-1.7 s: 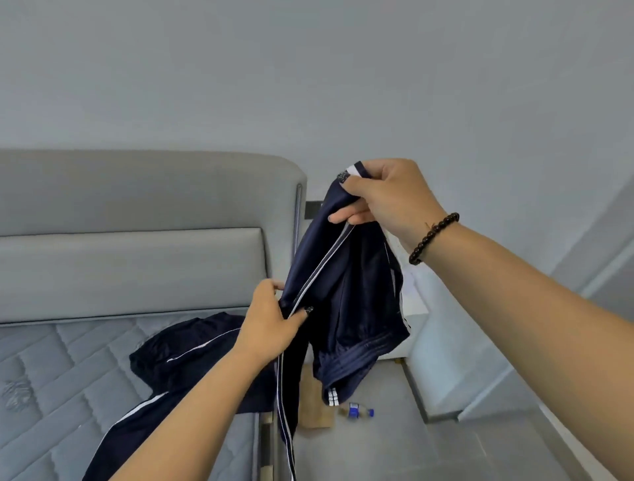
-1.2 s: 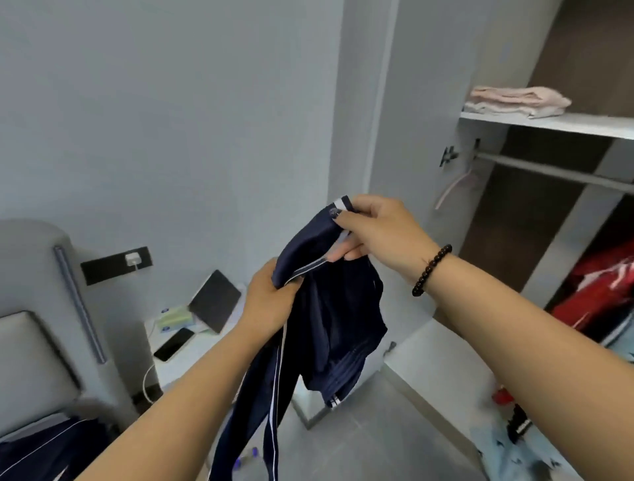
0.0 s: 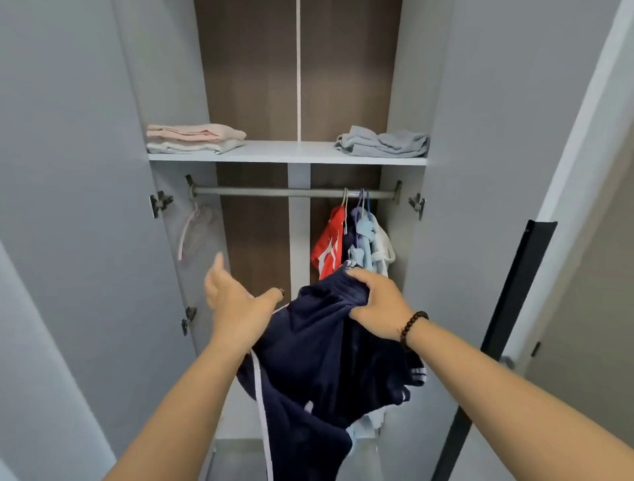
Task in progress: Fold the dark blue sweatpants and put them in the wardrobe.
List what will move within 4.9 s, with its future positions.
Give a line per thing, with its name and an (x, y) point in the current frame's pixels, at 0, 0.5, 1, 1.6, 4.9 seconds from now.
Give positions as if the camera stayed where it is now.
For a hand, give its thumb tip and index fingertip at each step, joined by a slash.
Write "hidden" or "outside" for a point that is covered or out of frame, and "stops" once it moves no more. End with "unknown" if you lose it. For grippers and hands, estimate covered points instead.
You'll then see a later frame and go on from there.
dark blue sweatpants with double white stripes: (317, 367) (354, 389) (344, 378) (320, 388) outside
left hand: (276, 290)/(226, 250) (334, 324)/(339, 298) (309, 249)/(311, 258) (276, 261)/(269, 282) outside
right hand: (350, 307)/(337, 280) (362, 314)/(327, 269) (401, 298)/(400, 294) (395, 292)/(388, 285) outside

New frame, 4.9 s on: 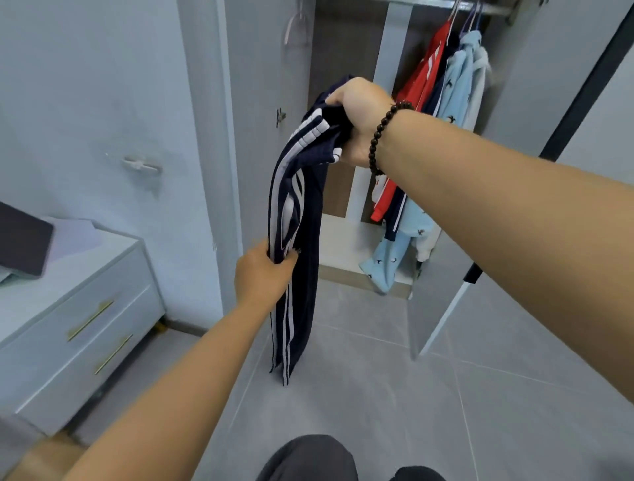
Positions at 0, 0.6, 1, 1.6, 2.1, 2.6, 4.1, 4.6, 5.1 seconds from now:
dark blue sweatpants with double white stripes: (297, 233) (298, 392) (406, 470) outside outside outside outside outside outside
left hand: (294, 247)/(289, 247) (223, 415)/(239, 383) (285, 431)/(330, 407) outside outside outside/(402, 454) (221, 370)/(230, 367) (366, 379)/(366, 408) (431, 453)/(447, 444)
right hand: (326, 115)/(328, 111) (473, 162)/(448, 187) outside outside outside outside (357, 376)/(346, 376) (411, 389)/(403, 391) (456, 430)/(436, 450)

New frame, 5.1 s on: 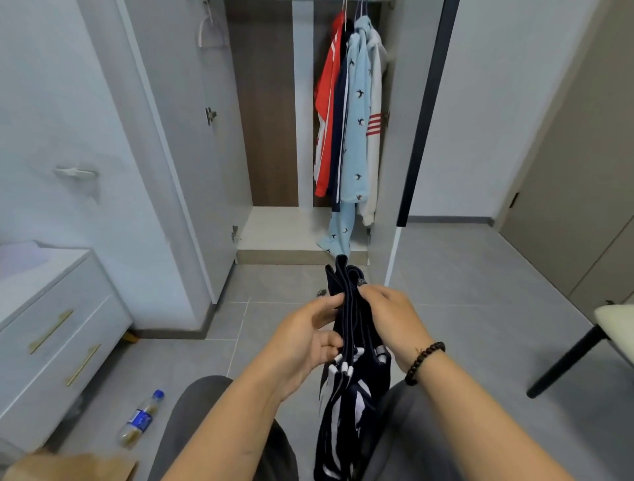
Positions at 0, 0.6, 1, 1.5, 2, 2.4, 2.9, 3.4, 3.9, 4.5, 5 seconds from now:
dark blue sweatpants with double white stripes: (352, 377) (317, 366) (236, 288) (258, 283) (318, 419) (335, 421) (349, 408) (276, 412) (242, 436) (237, 426) (227, 433)
left hand: (338, 302)/(354, 299) (314, 311)/(305, 279) (254, 296)/(205, 242) (260, 334)/(274, 257) (395, 446)/(401, 409) (405, 432)/(393, 391) (245, 364)/(219, 372) (208, 378)/(207, 376) (189, 396)/(208, 393) (193, 417)/(198, 415) (228, 341)/(224, 318)
right hand: (358, 287)/(350, 310) (323, 287)/(324, 291) (236, 186)/(244, 181) (371, 213)/(370, 211) (433, 405)/(430, 421) (472, 394)/(482, 401) (440, 333)/(453, 341) (336, 316)/(345, 316) (184, 382)/(206, 370) (276, 388)/(286, 377) (281, 407)/(282, 402)

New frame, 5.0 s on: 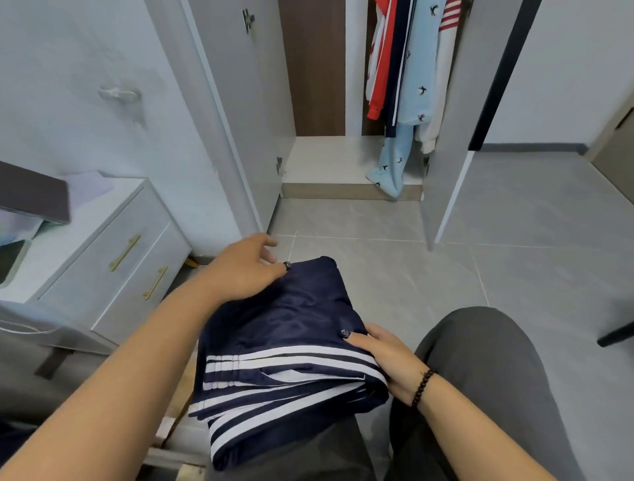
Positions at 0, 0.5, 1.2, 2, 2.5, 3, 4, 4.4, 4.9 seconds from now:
dark blue sweatpants with double white stripes: (287, 352) (287, 354) (271, 361) (281, 356) (339, 297) (372, 219) outside outside outside
left hand: (285, 267)/(279, 244) (315, 266)/(301, 272) (276, 247)/(269, 255) (227, 360)/(240, 364) (290, 286)/(290, 283) (340, 201)/(339, 197) outside outside outside
right hand: (340, 334)/(339, 329) (347, 366)/(353, 339) (354, 369)/(351, 363) (329, 327)/(322, 326) (382, 283)/(377, 265) (408, 214)/(402, 208) outside outside outside

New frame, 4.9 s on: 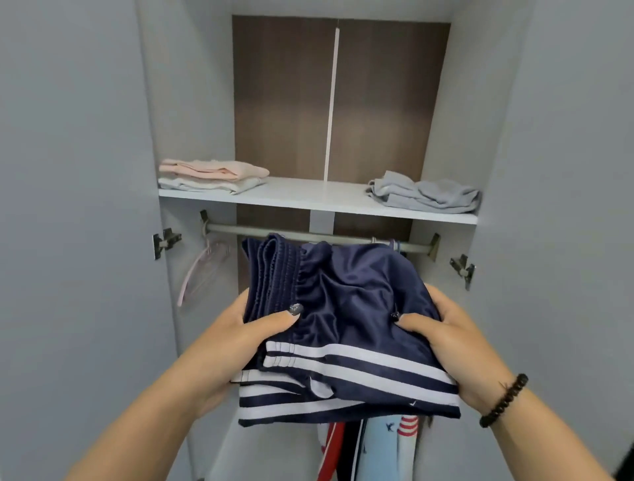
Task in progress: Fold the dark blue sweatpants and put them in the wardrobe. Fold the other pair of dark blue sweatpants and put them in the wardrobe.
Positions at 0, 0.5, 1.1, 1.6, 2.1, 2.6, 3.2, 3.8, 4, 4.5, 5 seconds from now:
dark blue sweatpants with double white stripes: (345, 332) (314, 166) (404, 147) (421, 182) (417, 192) (406, 184) (421, 181) (421, 181) (421, 181) hidden hidden
left hand: (302, 310)/(299, 290) (269, 149)/(277, 149) (363, 147)/(372, 148) (378, 177)/(388, 179) (398, 178)/(389, 184) (390, 171)/(386, 179) (331, 178)/(332, 177) (182, 297)/(184, 260) (135, 362)/(141, 321) outside unknown
right hand: (393, 314)/(391, 280) (358, 165)/(354, 147) (440, 137)/(433, 128) (449, 160)/(453, 161) (421, 182)/(424, 173) (414, 173)/(423, 182) (385, 187)/(382, 176) (281, 300)/(278, 270) (243, 346)/(237, 315) outside unknown

